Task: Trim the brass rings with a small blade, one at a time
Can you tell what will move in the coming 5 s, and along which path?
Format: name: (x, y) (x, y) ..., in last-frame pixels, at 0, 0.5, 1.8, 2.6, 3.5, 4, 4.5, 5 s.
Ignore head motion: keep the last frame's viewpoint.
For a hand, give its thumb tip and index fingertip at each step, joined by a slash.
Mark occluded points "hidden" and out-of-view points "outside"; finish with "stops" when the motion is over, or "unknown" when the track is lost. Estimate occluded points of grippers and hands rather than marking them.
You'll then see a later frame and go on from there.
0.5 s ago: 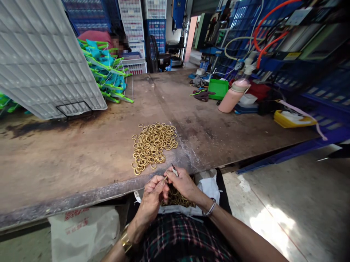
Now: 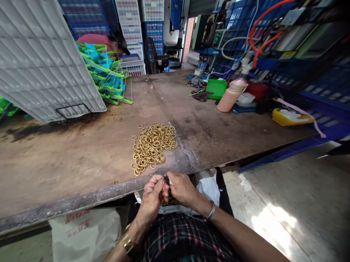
small trimming blade: (169, 181) (168, 182) (164, 160) (173, 164) (173, 165) (167, 175) (164, 159) (169, 154)
brass ring: (165, 178) (165, 178) (158, 187) hidden hidden hidden hidden hidden
brass ring: hidden hidden hidden (164, 171) (162, 171) (161, 174) (158, 181) hidden
left hand: (164, 178)/(165, 185) (164, 179)/(166, 185) (159, 180)/(162, 182) (163, 175)/(165, 176) (161, 172)/(162, 178) (161, 175)/(162, 181) (158, 175)/(159, 180) (156, 170)/(156, 171)
right hand: (172, 183)/(167, 184) (167, 182)/(166, 183) (167, 161)/(164, 157) (166, 168)/(168, 173) (166, 167)/(165, 174) (169, 176)/(164, 177) (161, 159)/(161, 157) (165, 154)/(164, 157)

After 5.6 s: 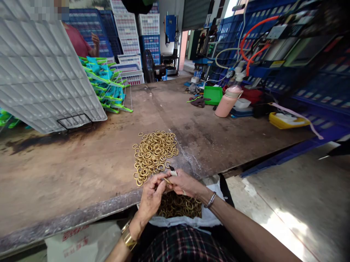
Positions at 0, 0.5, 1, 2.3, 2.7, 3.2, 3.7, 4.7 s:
small trimming blade: (173, 172) (175, 177) (175, 176) (169, 165) (171, 167) (177, 173) (175, 178) (170, 184)
brass ring: (167, 180) (164, 180) (165, 182) (165, 190) hidden hidden hidden hidden
left hand: (167, 181)/(169, 178) (166, 183)/(169, 185) (164, 181)/(167, 189) (165, 186)/(165, 184) (163, 181)/(162, 184) (164, 177)/(163, 183) (166, 182)/(166, 186) (164, 181)/(166, 188)
right hand: (167, 182)/(168, 181) (167, 176)/(170, 182) (168, 174)/(168, 181) (169, 168)/(169, 162) (175, 170)/(171, 165) (170, 171)/(168, 178) (168, 177)/(170, 185) (173, 186)/(168, 186)

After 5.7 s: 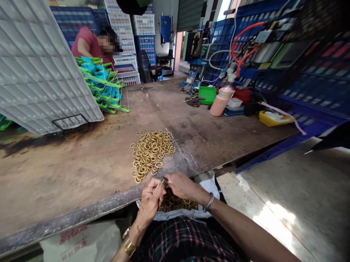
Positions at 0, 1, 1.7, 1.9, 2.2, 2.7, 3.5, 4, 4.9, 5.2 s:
small trimming blade: (168, 181) (164, 163) (164, 167) (165, 166) (163, 172) (163, 173) (154, 154) (156, 155) (169, 162) (176, 177)
small bunch of brass rings: hidden hidden hidden hidden hidden hidden hidden hidden (162, 166) (165, 178)
left hand: (163, 184)/(163, 192) (153, 174)/(152, 173) (156, 172)/(158, 176) (157, 172)/(158, 177) (156, 172)/(158, 177) (159, 175)/(160, 183) (171, 193)/(169, 189) (170, 194)/(169, 191) (164, 184)/(165, 188) (162, 177)/(163, 179)
right hand: (169, 181)/(167, 183) (163, 164)/(160, 162) (158, 168)/(159, 171) (159, 166)/(159, 171) (164, 174)/(160, 174) (167, 174)/(163, 173) (154, 156)/(154, 154) (154, 156)/(154, 153) (165, 161)/(164, 165) (170, 177)/(169, 181)

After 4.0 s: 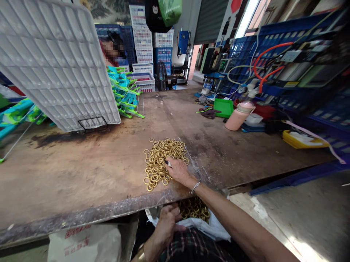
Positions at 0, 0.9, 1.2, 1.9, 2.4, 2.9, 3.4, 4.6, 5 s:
small trimming blade: (168, 164) (182, 173) (188, 191) (189, 213) (190, 215) (170, 220) hidden (191, 196) (190, 192)
small bunch of brass rings: hidden (174, 176) (177, 190) (181, 206) (178, 221) (163, 218) (157, 218) (169, 201) (174, 208)
left hand: (180, 207)/(179, 204) (176, 196)/(176, 201) (175, 189)/(175, 191) (182, 205)/(178, 201) (180, 219)/(177, 214) (162, 222)/(160, 214) (156, 221)/(154, 212) (173, 201)/(170, 198) (176, 196)/(176, 198)
right hand: (167, 165)/(166, 162) (178, 172)/(177, 176) (183, 189)/(181, 193) (188, 210)/(185, 211) (194, 217)/(187, 214) (173, 223)/(167, 220) unknown

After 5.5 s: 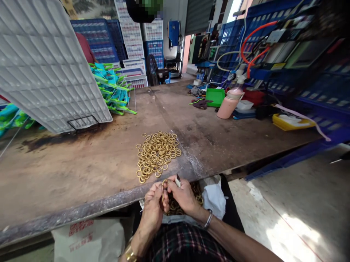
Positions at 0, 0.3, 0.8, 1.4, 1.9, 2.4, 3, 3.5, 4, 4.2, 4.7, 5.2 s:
small trimming blade: (178, 181) (174, 185) (174, 183) (169, 193) (169, 193) (178, 186) (183, 195) (173, 198) (173, 196) (180, 185) (177, 191) (174, 191)
brass ring: (165, 184) (164, 187) (164, 189) (165, 190) (165, 191) (167, 192) hidden hidden hidden hidden hidden hidden
brass ring: hidden hidden hidden hidden hidden hidden (162, 198) (165, 195) (167, 195) (164, 190) (165, 191) (164, 195)
left hand: (162, 184)/(166, 187) (165, 187)/(166, 195) (163, 189)/(166, 195) (164, 190)/(165, 198) (163, 193)/(164, 201) (165, 195)/(168, 200) (164, 194)/(165, 187) (165, 194)/(166, 185) (169, 196)/(172, 195) (164, 191)/(167, 188) (165, 194)/(167, 196) (164, 195)/(167, 207)
right hand: (168, 180)/(167, 187) (166, 183)/(165, 188) (166, 182)/(165, 190) (171, 193)/(167, 192) (171, 192)/(168, 192) (169, 183)/(167, 189) (174, 194)/(172, 195) (167, 198)/(162, 192) (170, 195)/(166, 194) (172, 184)/(171, 189) (168, 190)/(169, 199) (166, 191)/(170, 201)

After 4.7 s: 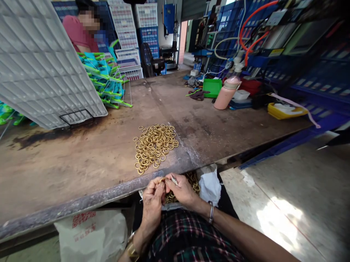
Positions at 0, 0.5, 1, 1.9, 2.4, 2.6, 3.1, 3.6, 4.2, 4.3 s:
small trimming blade: (174, 180) (172, 180) (169, 187) (170, 162) (165, 155) (166, 157) (169, 170) (172, 169) (169, 177) (168, 178)
left hand: (163, 182)/(165, 185) (163, 184)/(166, 195) (161, 185)/(165, 193) (157, 182)/(164, 190) (154, 181)/(156, 183) (153, 174)/(153, 183) (159, 173)/(160, 181) (164, 177)/(167, 184) (162, 177)/(164, 184) (162, 177)/(164, 185)
right hand: (166, 179)/(167, 188) (164, 180)/(168, 189) (167, 186)/(167, 191) (170, 164)/(170, 161) (167, 158)/(166, 154) (169, 160)/(165, 157) (162, 169)/(162, 175) (165, 172)/(167, 177) (169, 177)/(166, 178) (169, 179)/(166, 180)

